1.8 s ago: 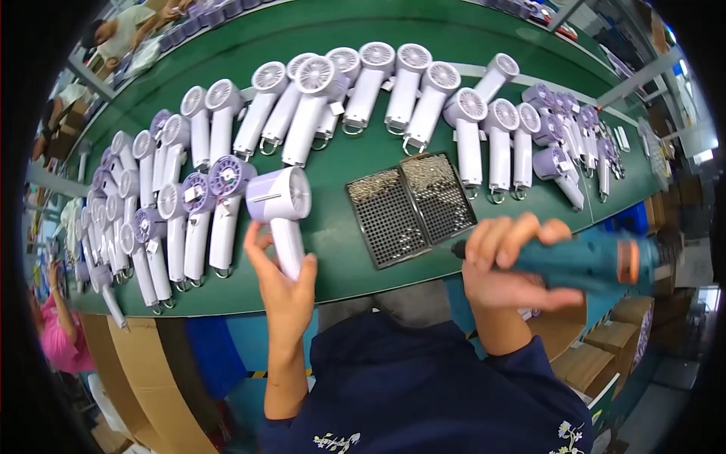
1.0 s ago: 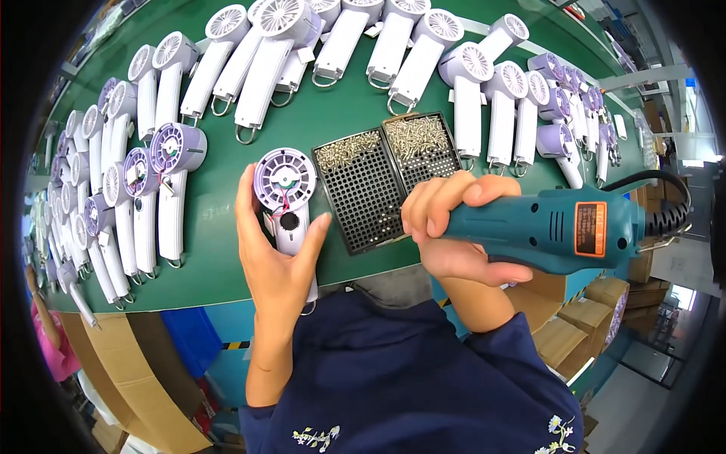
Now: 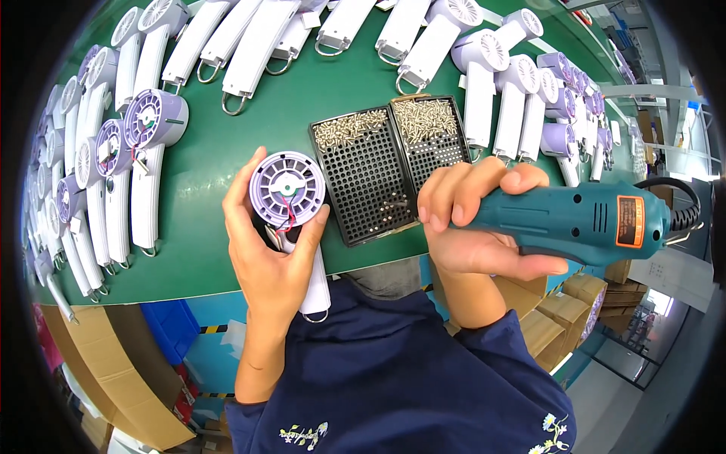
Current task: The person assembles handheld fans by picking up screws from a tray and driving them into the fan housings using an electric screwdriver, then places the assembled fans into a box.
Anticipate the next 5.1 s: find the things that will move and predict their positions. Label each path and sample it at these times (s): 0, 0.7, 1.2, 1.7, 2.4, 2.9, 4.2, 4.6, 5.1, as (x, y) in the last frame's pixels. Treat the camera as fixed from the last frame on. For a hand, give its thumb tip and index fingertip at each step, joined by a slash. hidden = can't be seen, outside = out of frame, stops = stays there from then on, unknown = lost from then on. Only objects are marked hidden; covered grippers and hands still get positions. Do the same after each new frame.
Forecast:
teal electric screwdriver: (556, 220) (556, 189) (553, 243) (589, 282) (499, 260) (431, 272) (573, 150) (572, 134) (602, 167)
white and purple handheld fan: (296, 233) (300, 240) (311, 249) (313, 251) (314, 250) (306, 260) hidden (310, 254) (311, 257)
left hand: (321, 207)/(257, 158) (324, 219)/(261, 169) (327, 229)/(271, 182) (329, 230)/(275, 182) (329, 233)/(274, 178) (324, 228)/(289, 173) unknown
right hand: (561, 296)/(514, 176) (575, 254)/(513, 154) (538, 319)/(487, 191) (591, 385)/(532, 200) (483, 357)/(354, 197) (342, 293)/(314, 218) (580, 219)/(511, 110) (593, 185)/(523, 101) (602, 248)/(555, 117)

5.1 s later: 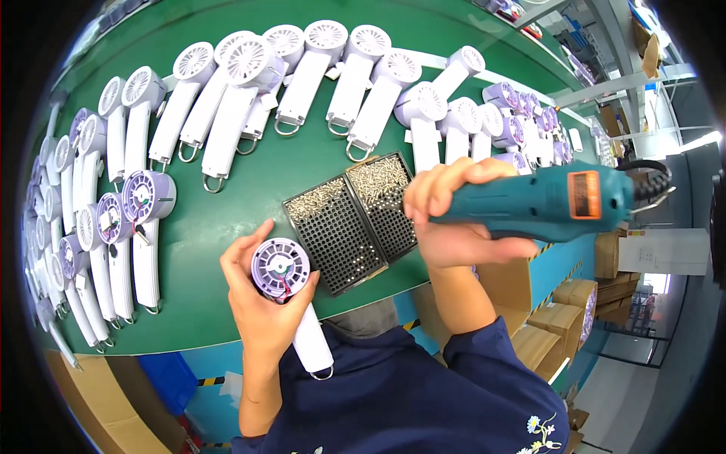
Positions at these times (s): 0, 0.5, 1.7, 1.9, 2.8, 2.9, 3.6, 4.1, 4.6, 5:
teal electric screwdriver: (528, 202) (448, 310) (382, 209) (359, 242) (521, 184) (531, 213) (507, 243) (544, 267) (434, 298) (246, 322)
white and purple handheld fan: (294, 306) (298, 305) (310, 303) (297, 316) (301, 297) (300, 293) (301, 289) (300, 295) (302, 310) (311, 331)
left hand: (315, 274)/(260, 235) (323, 272)/(276, 238) (340, 271)/(299, 227) (322, 282)/(282, 237) (310, 273)/(268, 231) (310, 274)/(266, 232) (315, 274)/(270, 229) (320, 268)/(278, 227) (316, 270)/(281, 227) (314, 282)/(299, 252)
right hand: (541, 271)/(478, 169) (460, 390)/(320, 235) (375, 290)/(316, 209) (303, 279)/(276, 239) (537, 244)/(469, 163) (540, 269)/(472, 194) (514, 302)/(448, 223) (566, 326)/(505, 232) (440, 379)/(312, 267) (267, 362)/(231, 277)

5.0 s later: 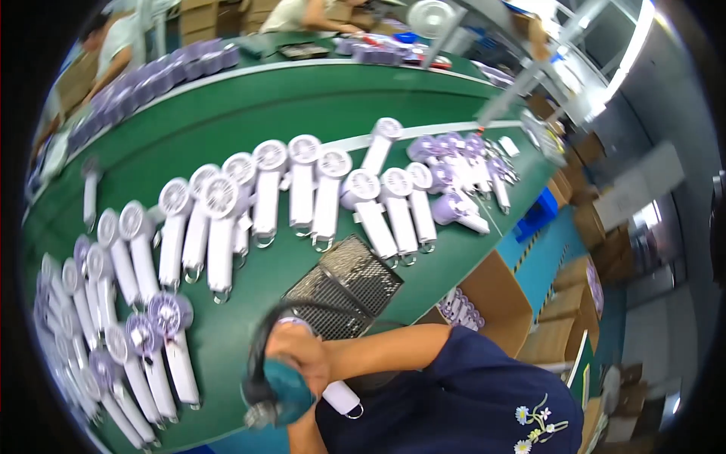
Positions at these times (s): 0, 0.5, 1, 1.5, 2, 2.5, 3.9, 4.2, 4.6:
teal electric screwdriver: (278, 388) (278, 374) (240, 352) (458, 308) (528, 276) (524, 236) (471, 267) (450, 284) (444, 287)
white and purple handheld fan: (329, 386) (327, 390) (293, 363) (328, 304) (510, 243) (520, 197) (506, 190) stops
white and purple handheld fan: (91, 193) (91, 193) (91, 193) (91, 193) (91, 193) (91, 193) (252, 365) (272, 333) (268, 329)
left hand: (320, 352)/(301, 333) (308, 350)/(281, 337) (294, 335)/(259, 320) (388, 284)/(352, 250) (502, 276)/(489, 222) (284, 354)/(278, 344) (281, 380)/(263, 357) (299, 353)/(279, 335) (300, 349)/(283, 329)
right hand: (302, 412)/(258, 359) (307, 401)/(252, 351) (282, 392)/(250, 347) (443, 343)/(441, 301) (514, 274)/(509, 270) (521, 219)/(518, 223) (499, 302)/(429, 266) (480, 317)/(407, 280) (473, 324)/(401, 285)

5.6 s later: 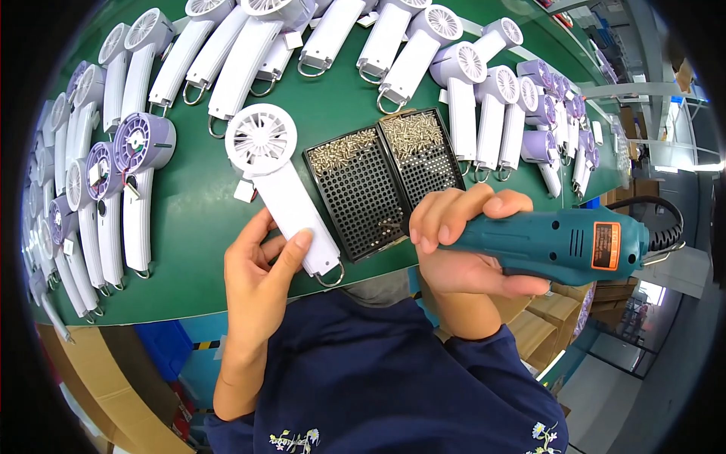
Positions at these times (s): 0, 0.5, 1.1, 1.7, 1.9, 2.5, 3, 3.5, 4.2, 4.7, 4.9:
teal electric screwdriver: (544, 242) (539, 260) (539, 335) (486, 351) (479, 356) (548, 344) (544, 286) (534, 282) (537, 274) (552, 291) (588, 273)
white and purple handheld fan: (282, 191) (269, 195) (270, 196) (283, 187) (278, 191) (284, 225) (267, 247) (287, 246) (297, 256) stops
left hand: (308, 233)/(297, 201) (308, 232)/(291, 201) (313, 228)/(293, 193) (321, 229)/(308, 207) (319, 230)/(307, 209) (333, 268)/(301, 223) (292, 255)/(277, 227) (317, 258)/(307, 232) (320, 270)/(312, 242) (326, 271)/(317, 243) (324, 270)/(319, 241)
right hand: (544, 307)/(500, 203) (520, 324)/(473, 215) (532, 387)/(487, 296) (478, 393)/(424, 313) (481, 391)/(429, 320) (554, 372)/(514, 336) (544, 339)/(511, 255) (533, 337)/(487, 249) (537, 330)/(486, 242) (548, 345)/(501, 249) (601, 349)/(570, 225)

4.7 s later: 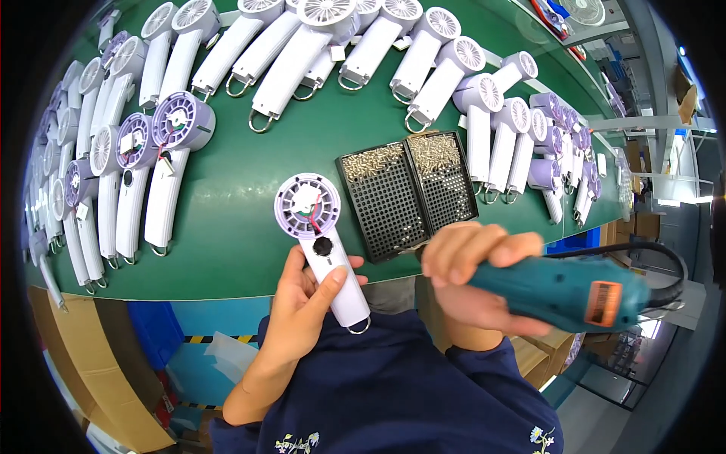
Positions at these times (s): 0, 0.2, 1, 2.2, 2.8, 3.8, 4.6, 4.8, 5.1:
teal electric screwdriver: (550, 291) (580, 267) (496, 235) (565, 243) (607, 247) (454, 165) (435, 141) (380, 121) (602, 234)
white and purple handheld fan: (323, 249) (322, 247) (332, 247) (308, 245) (317, 246) (336, 245) (331, 248) (324, 249) (319, 245)
left hand: (343, 269)/(335, 244) (341, 268)/(337, 243) (345, 267)/(344, 244) (329, 262)/(324, 238) (335, 267)/(329, 241) (349, 265)/(349, 247) (347, 265)/(345, 241) (340, 263)/(338, 243) (336, 261)/(334, 241)
right hand: (546, 342)/(508, 251) (594, 339)/(564, 222) (499, 331)/(388, 181) (569, 290)/(545, 216) (627, 306)/(607, 208) (495, 289)/(345, 122) (376, 230)/(308, 134) (319, 158)/(294, 136) (603, 299)/(577, 190)

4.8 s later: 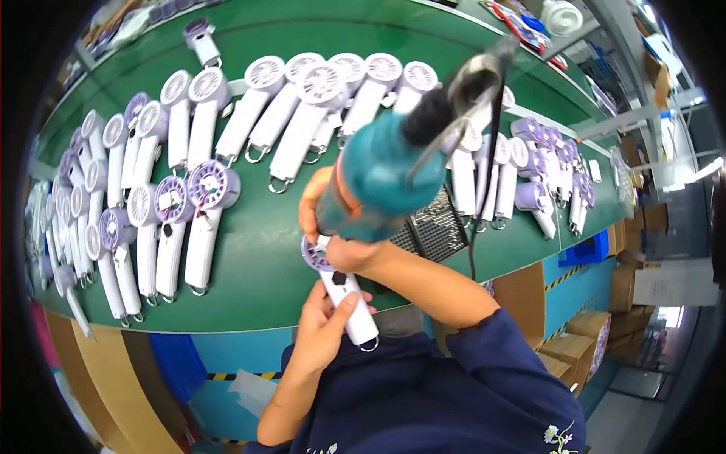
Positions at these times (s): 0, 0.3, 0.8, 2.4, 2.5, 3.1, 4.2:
teal electric screwdriver: (374, 182) (566, 246) (531, 244) (554, 256) (541, 258) (436, 264) (268, 207)
white and purple handheld fan: (340, 284) (336, 280) hidden (347, 277) (346, 278) (348, 288) (325, 293)
right hand: (332, 216)/(310, 196) (579, 300)/(536, 214) (544, 294)/(495, 226) (577, 310)/(527, 226) (566, 313)/(509, 225) (451, 342)/(339, 250) (306, 279)/(275, 214)

